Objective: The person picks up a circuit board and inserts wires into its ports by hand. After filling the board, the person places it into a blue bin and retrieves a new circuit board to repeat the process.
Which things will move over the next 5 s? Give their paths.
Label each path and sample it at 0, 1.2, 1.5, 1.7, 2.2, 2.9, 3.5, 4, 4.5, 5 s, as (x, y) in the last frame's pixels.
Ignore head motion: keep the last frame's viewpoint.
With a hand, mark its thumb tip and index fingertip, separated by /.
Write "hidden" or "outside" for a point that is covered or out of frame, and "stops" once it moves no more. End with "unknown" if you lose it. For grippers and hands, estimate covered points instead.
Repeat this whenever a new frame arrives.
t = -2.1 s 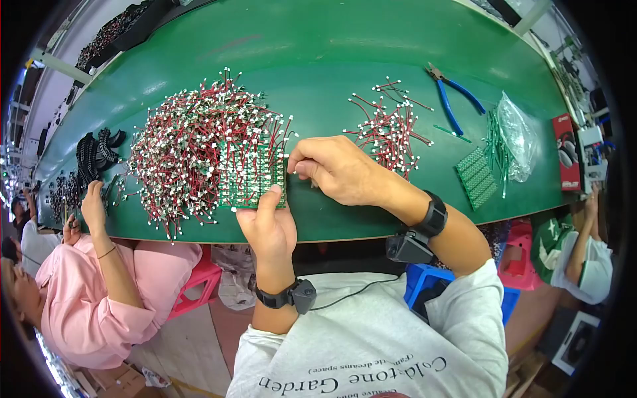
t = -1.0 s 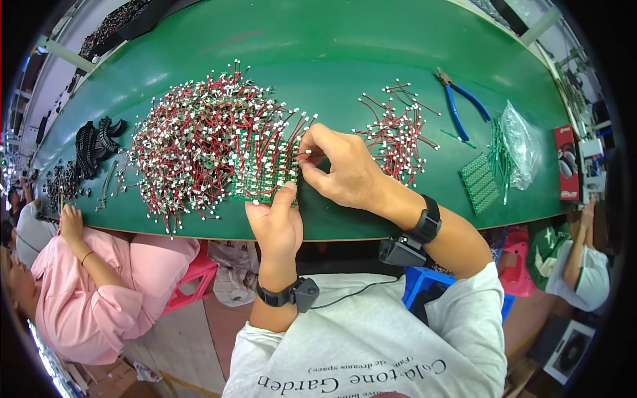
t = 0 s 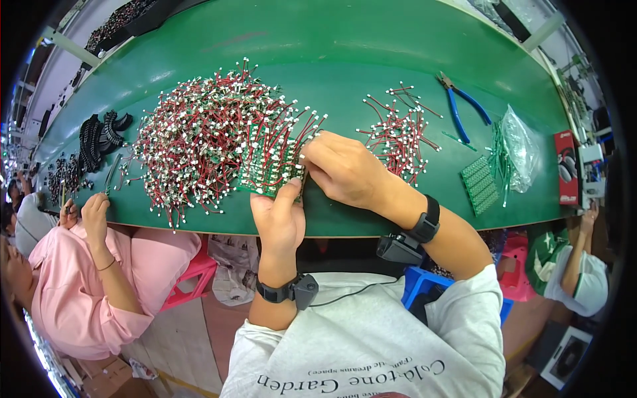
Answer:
green circuit board with wires: (273, 164) (259, 169) (265, 166) (269, 166) (278, 162) (283, 161) (286, 157) (262, 163) (262, 163) (269, 162)
red wire with white connectors: hidden (344, 173) (312, 167) (303, 172) (306, 169) (306, 163) (307, 158) hidden hidden hidden
red wire with white connectors: hidden hidden hidden hidden hidden hidden hidden (361, 152) (335, 124) (304, 164)
left hand: (298, 181)/(278, 152) (284, 178)/(257, 152) (290, 178)/(267, 154) (294, 182)/(271, 155) (308, 184)/(289, 157) (306, 181)/(299, 161) (306, 180)/(300, 156) (290, 182)/(266, 150) (290, 183)/(265, 150) (296, 184)/(272, 153)
right hand: (312, 167)/(308, 162) (348, 168)/(345, 160) (321, 170)/(319, 161) (313, 173)/(311, 166) (309, 175)/(310, 166) (310, 171)/(313, 163) (313, 169)/(309, 158) (360, 158)/(355, 150) (340, 123)/(331, 117) (309, 165)/(311, 159)

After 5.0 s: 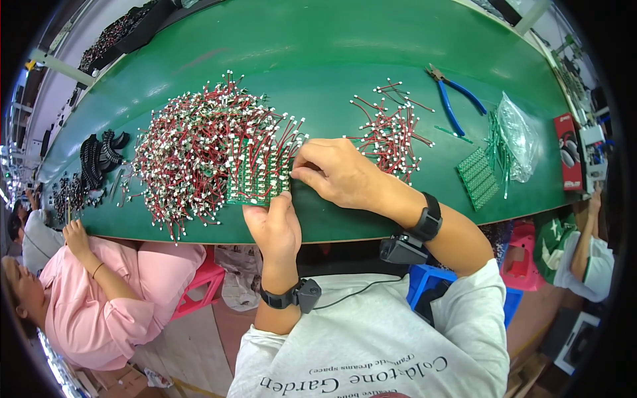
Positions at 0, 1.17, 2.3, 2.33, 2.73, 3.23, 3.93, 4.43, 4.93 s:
green circuit board with wires: (260, 172) (269, 166) (266, 167) (266, 167) (273, 166) (278, 166) (261, 170) stops
red wire with white connectors: hidden hidden hidden hidden hidden (367, 103) (363, 102) (321, 135) (290, 197)
left hand: (288, 192)/(262, 163) (293, 188)/(280, 167) (297, 187)/(282, 167) (297, 186)/(284, 167) (300, 184)/(292, 167) (300, 188)/(293, 166) (285, 190)/(259, 161) (287, 188)/(262, 159) (289, 184)/(269, 163)
right hand: (298, 172)/(301, 167) (299, 173)/(303, 167) (294, 186)/(292, 176) (293, 186)/(291, 176) (294, 189)/(290, 176) (306, 189)/(307, 180) (363, 96)/(367, 94) (327, 133)/(324, 126) (298, 201)/(293, 191)

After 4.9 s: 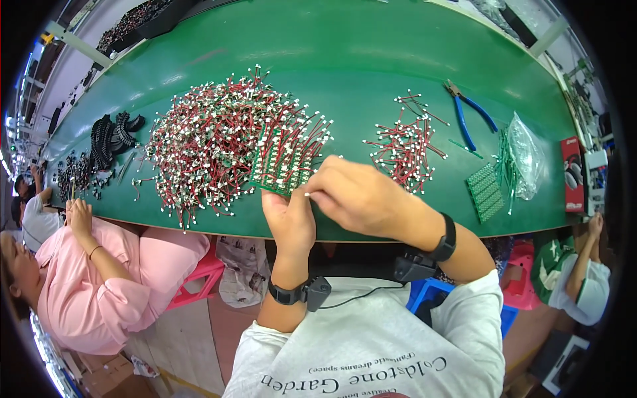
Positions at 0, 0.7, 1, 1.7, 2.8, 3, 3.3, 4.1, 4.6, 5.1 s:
green circuit board with wires: (283, 163) (292, 160) (293, 158) (293, 161) (301, 146) (302, 151) (304, 154) (305, 155) (305, 151) (288, 158)
red wire with white connectors: (311, 193) (312, 178) (316, 182) (316, 174) hidden hidden hidden hidden hidden hidden
red wire with white connectors: hidden hidden hidden hidden (352, 132) (327, 177) (325, 169) (327, 167) (326, 171) hidden
left hand: (306, 182)/(287, 159) (312, 181)/(302, 162) (310, 187)/(302, 164) (310, 185)/(303, 162) (318, 174)/(297, 141) (317, 174)/(301, 151) (320, 175)/(309, 157) (323, 174)/(314, 154) (320, 178)/(308, 152) (308, 179)/(285, 150)
right hand: (316, 198)/(313, 188) (310, 190)/(314, 183) (317, 188)/(318, 183) (313, 186)/(311, 175) (352, 133)/(353, 125) (331, 180)/(332, 173) (323, 185)/(321, 176) (323, 183)/(326, 175) (325, 180)/(326, 171) (374, 101)/(379, 97)

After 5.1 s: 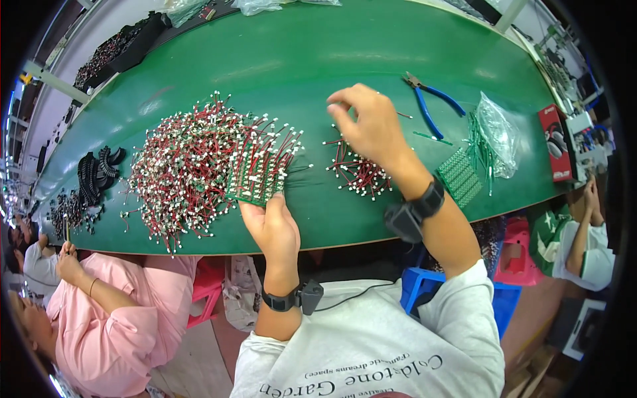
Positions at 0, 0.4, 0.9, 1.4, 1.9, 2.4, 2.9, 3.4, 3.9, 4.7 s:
green circuit board with wires: (257, 175) (257, 173) (258, 174) (262, 172) (272, 169) (273, 168) (279, 166) (258, 175) stops
red wire with white connectors: hidden (338, 101) (289, 180) (288, 180) (294, 176) (296, 177) (302, 176) hidden hidden hidden
red wire with white connectors: hidden hidden hidden hidden hidden hidden hidden hidden (313, 125) (282, 192)
left hand: (279, 193)/(254, 168) (280, 193)/(252, 168) (281, 190)/(251, 167) (285, 191)/(259, 167) (292, 187)/(274, 168) (292, 190)/(277, 167) (294, 190)/(281, 165) (279, 193)/(254, 168) stops
right hand: (331, 108)/(336, 103) (337, 101)/(334, 97) (295, 180)/(294, 174) (295, 188)/(292, 181) (295, 183)/(294, 175) (297, 184)/(296, 175) (305, 181)/(298, 170) (334, 121)/(341, 118) (324, 121)/(319, 117) (290, 195)/(292, 187)

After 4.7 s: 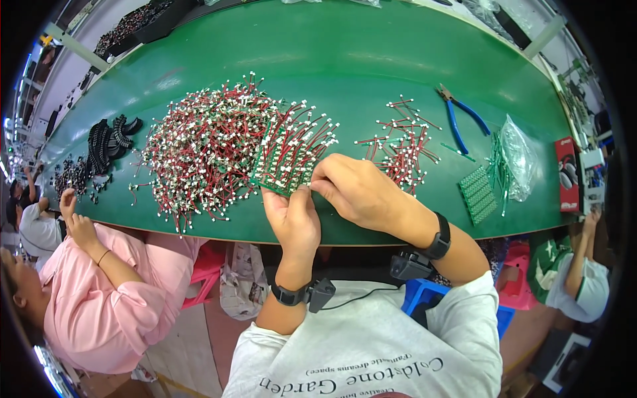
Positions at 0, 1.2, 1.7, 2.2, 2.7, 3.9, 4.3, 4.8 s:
green circuit board with wires: (285, 163) (300, 160) (297, 159) (302, 158) (300, 158) (308, 158) (303, 156) (285, 162)
red wire with white connectors: (311, 184) (325, 170) (323, 171) (328, 170) (326, 171) (331, 171) (324, 171) hidden
left hand: (305, 185)/(278, 159) (314, 189)/(297, 154) (312, 188)/(292, 153) (316, 189)/(293, 147) (316, 189)/(293, 150) (318, 194)/(294, 146) (316, 190)/(296, 149) (301, 187)/(278, 154)
right hand: (319, 188)/(322, 180) (320, 179)/(323, 175) (317, 182)/(319, 174) (322, 181)/(324, 175) (324, 183)/(323, 177) (325, 182)/(322, 176) (326, 184)/(324, 177) (383, 116)/(387, 113)

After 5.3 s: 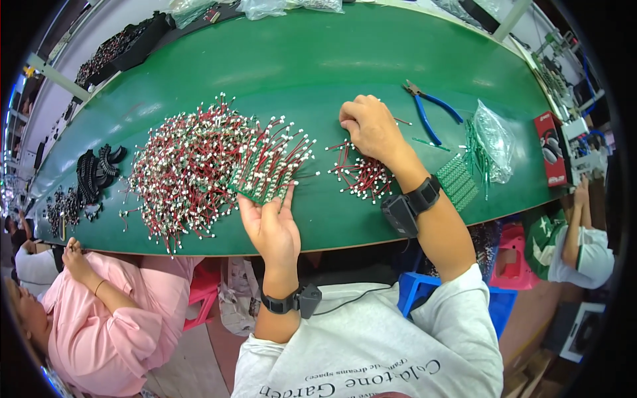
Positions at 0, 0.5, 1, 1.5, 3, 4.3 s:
red wire with white connectors: (345, 120) (340, 109) (286, 200) (296, 181) hidden hidden
red wire with white connectors: hidden hidden hidden hidden (353, 110) (288, 208)
left hand: (276, 200)/(248, 170) (274, 202)/(239, 176) (282, 195)/(254, 173) (297, 192)/(271, 169) (285, 201)/(251, 172) (291, 198)/(253, 173)
right hand: (348, 117)/(350, 114) (335, 110)/(331, 105) (293, 202)/(289, 197) (295, 198)/(296, 191) (354, 109)/(354, 107) (297, 208)/(295, 198)

